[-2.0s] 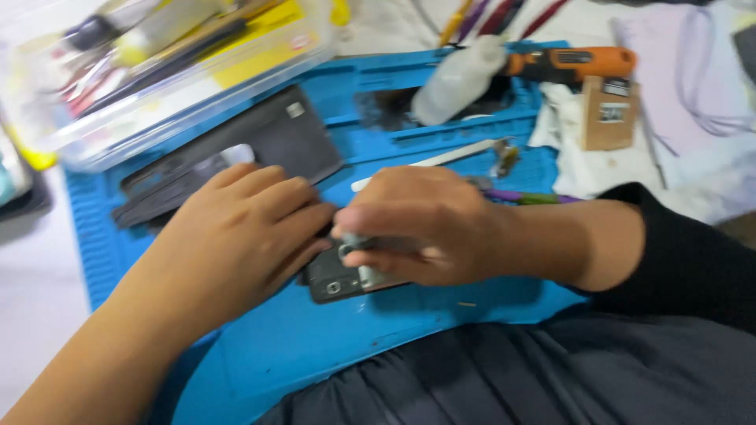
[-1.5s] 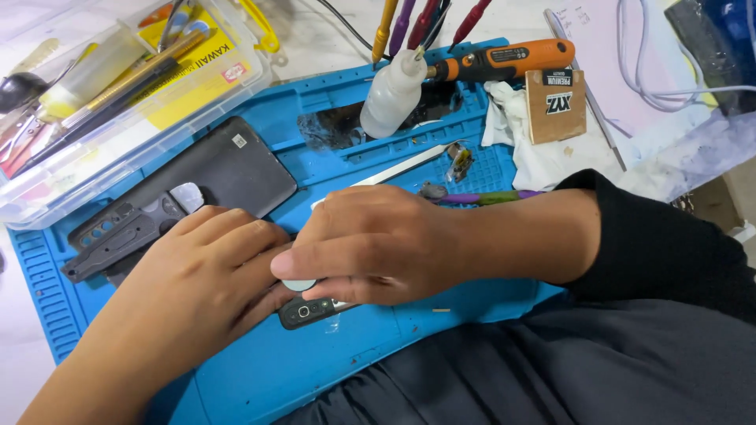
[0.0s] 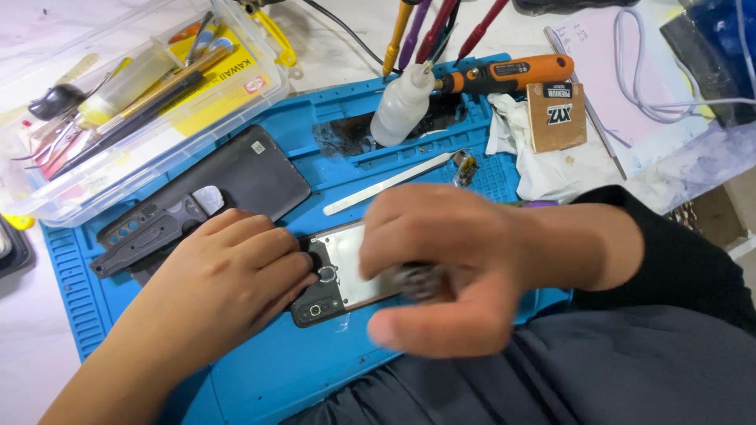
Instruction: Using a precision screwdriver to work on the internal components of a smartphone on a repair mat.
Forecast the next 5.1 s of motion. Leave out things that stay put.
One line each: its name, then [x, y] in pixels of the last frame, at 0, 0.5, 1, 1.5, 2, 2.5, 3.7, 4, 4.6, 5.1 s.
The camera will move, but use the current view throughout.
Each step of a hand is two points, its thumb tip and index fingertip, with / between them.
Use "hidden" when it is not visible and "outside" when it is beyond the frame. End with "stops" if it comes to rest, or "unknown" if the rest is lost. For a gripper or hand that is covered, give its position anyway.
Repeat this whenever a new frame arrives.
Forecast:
dark metal precision screwdriver: [418, 281] [592, 114] [649, 145] [695, 169] [587, 293] [512, 364] [430, 233] [425, 232] [427, 168] [428, 128]
opened black smartphone with silver interior: [360, 267] [345, 282] [351, 284] [354, 284] [346, 286] [353, 295] [185, 197] [150, 183] [256, 265] [325, 271]
purple and green toothbrush: [526, 204] [526, 204] [526, 204] [526, 204] [526, 204] [460, 223] [470, 271] stops
left hand: [317, 277]/[297, 279] [301, 282]/[280, 285] [300, 283]/[287, 275] [303, 282]/[289, 276] [317, 351]/[318, 249] [323, 356]/[325, 235] [207, 266]/[191, 185] [170, 245]/[136, 188] [228, 311]/[234, 205] [307, 283]/[313, 212]
right hand: [385, 308]/[367, 281] [552, 157]/[567, 57] unknown

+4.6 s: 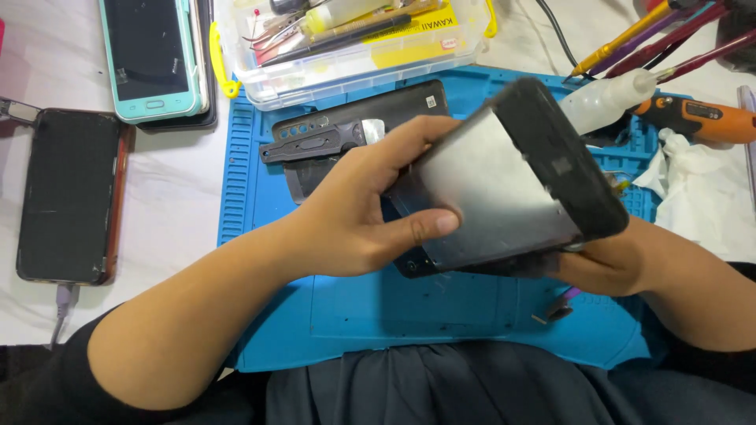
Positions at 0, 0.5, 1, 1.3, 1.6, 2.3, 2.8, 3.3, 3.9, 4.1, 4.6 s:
dark metal precision screwdriver: [660, 165] [657, 132] [640, 232] [538, 220] [490, 262] [477, 213] [470, 271] [423, 268] [400, 267] [399, 286] [369, 292]
opened black smartphone with silver interior: [502, 187] [491, 227] [447, 254] [435, 252] [435, 252] [426, 260] [444, 255] [438, 251] [443, 251] [443, 252] [430, 247]
left hand: [454, 218]/[468, 134] [461, 232]/[490, 173] [450, 247]/[457, 229] [411, 170]/[437, 155] [402, 174]/[421, 160] [394, 190]/[395, 196] [397, 215]/[382, 222] [400, 189]/[381, 210] [403, 205]/[387, 213] [401, 202]/[389, 212] [355, 257]/[387, 264]
right hand: [530, 248]/[513, 242] [680, 102]/[614, 108] [612, 203]/[628, 214] [551, 240]/[546, 204] [464, 286]/[449, 227] [452, 234]/[449, 210] [434, 289]/[418, 267] [421, 249]/[400, 275] [410, 243]/[379, 269] [387, 296]/[378, 266] [405, 317]/[384, 303]

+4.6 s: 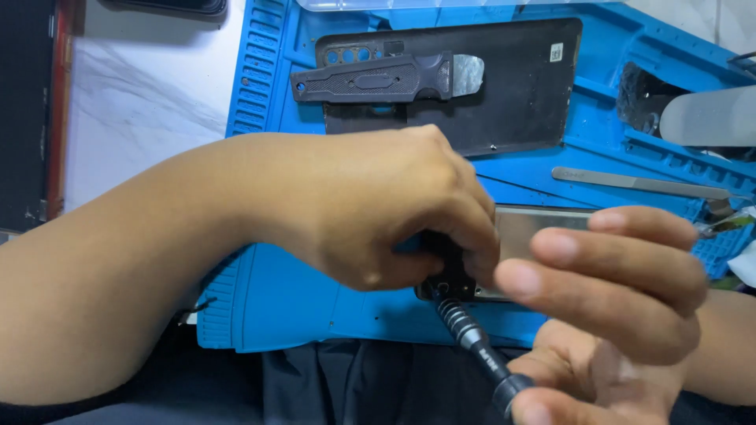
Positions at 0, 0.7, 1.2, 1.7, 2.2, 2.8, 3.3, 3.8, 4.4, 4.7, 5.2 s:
dark metal precision screwdriver: [475, 341] [487, 334] [523, 332] [514, 315] [520, 308] [522, 301] [533, 299] [543, 188] [570, 201] [712, 194] [726, 202]
opened black smartphone with silver interior: [517, 250] [545, 239] [555, 271] [543, 260] stops
left hand: [436, 264]/[485, 285] [464, 378]/[536, 320] [505, 342]/[567, 326] [544, 393]/[591, 296] [494, 344]/[558, 299] [487, 320]/[574, 281] [507, 350]/[541, 284] [551, 298]/[518, 217] [576, 294]/[582, 192] [544, 204]/[603, 142] [545, 167]/[563, 145]
right hand: [529, 392]/[525, 389] [556, 376]/[542, 376] [534, 321]/[572, 258] [523, 300]/[578, 246] [540, 273]/[583, 224] [556, 297]/[565, 281] [545, 312]/[590, 305] [534, 269]/[625, 161] [517, 250]/[627, 157] [586, 197]/[673, 158] [666, 209]/[710, 168]

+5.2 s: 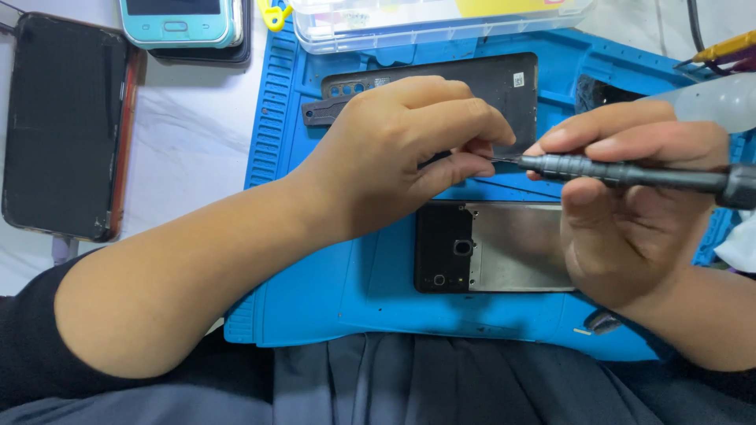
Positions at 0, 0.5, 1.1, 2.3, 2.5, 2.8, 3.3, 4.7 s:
dark metal precision screwdriver: [620, 174] [588, 204] [548, 208] [552, 195] [552, 192] [554, 194] [552, 193] [528, 216]
left hand: [491, 161]/[499, 142] [482, 139]/[487, 125] [480, 172]/[482, 176] [474, 184]/[479, 184] [474, 186]/[485, 184] [473, 189]/[482, 184] [471, 197]/[473, 193] [479, 216]/[522, 202]
right hand: [577, 183]/[607, 149] [527, 227]/[621, 145] [501, 231]/[584, 179] [515, 201]/[581, 161] [515, 199]/[581, 157] [511, 204]/[578, 156] [507, 200]/[578, 154] [520, 235]/[514, 235]

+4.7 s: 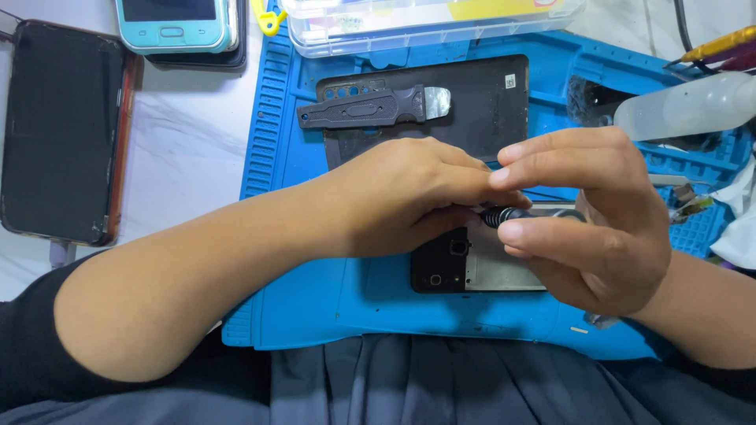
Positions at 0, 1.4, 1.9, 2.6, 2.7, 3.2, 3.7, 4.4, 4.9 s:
dark metal precision screwdriver: [522, 216] [518, 222] [512, 236] [508, 219] [512, 212] [506, 229] [509, 238] [516, 235] [517, 228]
left hand: [475, 216]/[516, 203] [483, 231]/[522, 220] [483, 242]/[519, 227] [479, 233]/[516, 199] [476, 220]/[527, 195] [485, 227]/[535, 191] [443, 124]/[498, 157] [449, 122]/[504, 172] [440, 107]/[500, 162]
right hand: [514, 234]/[508, 234] [492, 241]/[499, 244] [485, 255]/[490, 257] [528, 287]/[522, 223] [533, 282]/[526, 213] [525, 301]/[509, 240] [514, 307]/[504, 248] [523, 301]/[512, 241] [524, 295]/[512, 232]

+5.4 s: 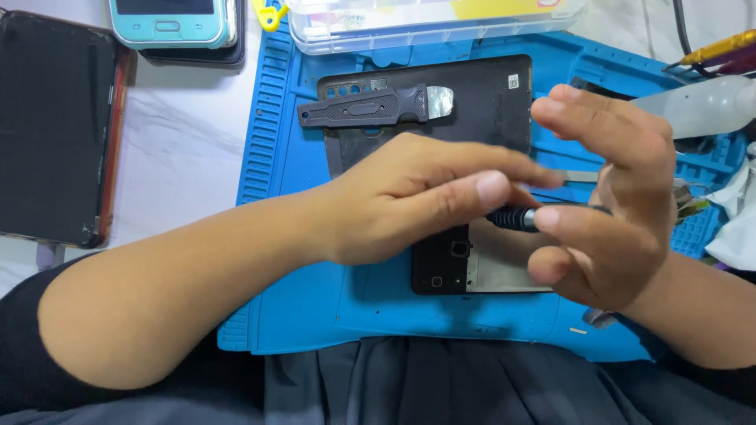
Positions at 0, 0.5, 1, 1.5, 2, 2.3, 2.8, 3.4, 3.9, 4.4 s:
dark metal precision screwdriver: [529, 220] [529, 225] [531, 232] [529, 233] [525, 241] [531, 242] [531, 240] [528, 239] [523, 249] [510, 250]
opened black smartphone with silver interior: [501, 250] [501, 250] [501, 250] [501, 250] [501, 250] [501, 250] [501, 250] [501, 250] [496, 266] [494, 270]
left hand: [496, 180]/[544, 193] [507, 209]/[518, 206] [497, 209]/[511, 206] [496, 238]/[503, 215] [484, 238]/[508, 221] [490, 237]/[506, 222] [502, 243]/[510, 223] [499, 241]/[512, 216] [492, 251]/[508, 228] [485, 253]/[487, 228]
right hand: [546, 287]/[542, 222] [537, 289]/[540, 222] [524, 289]/[536, 235] [505, 276]/[528, 242] [498, 285]/[511, 256] [507, 277]/[524, 258] [511, 257]/[532, 256] [511, 255]/[522, 254] [496, 262]/[513, 241] [497, 259]/[506, 264]

